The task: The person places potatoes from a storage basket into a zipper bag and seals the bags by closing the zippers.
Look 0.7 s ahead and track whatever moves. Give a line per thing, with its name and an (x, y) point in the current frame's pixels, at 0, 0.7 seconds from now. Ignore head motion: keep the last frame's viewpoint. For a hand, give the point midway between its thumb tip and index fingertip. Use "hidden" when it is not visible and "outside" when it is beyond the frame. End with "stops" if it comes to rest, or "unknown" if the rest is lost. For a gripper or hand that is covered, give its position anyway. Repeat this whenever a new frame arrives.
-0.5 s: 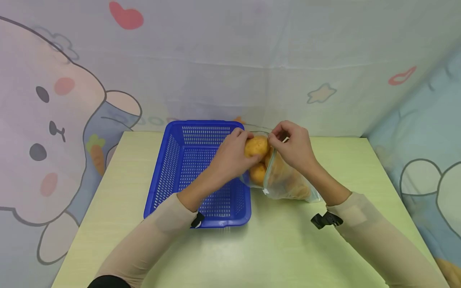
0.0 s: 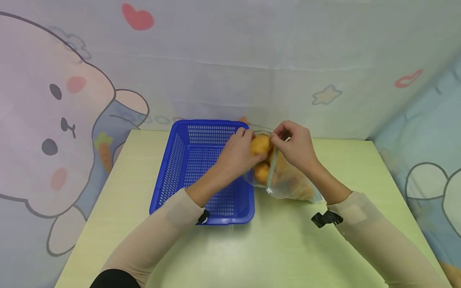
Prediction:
yellow potato: (260, 146) (256, 154)

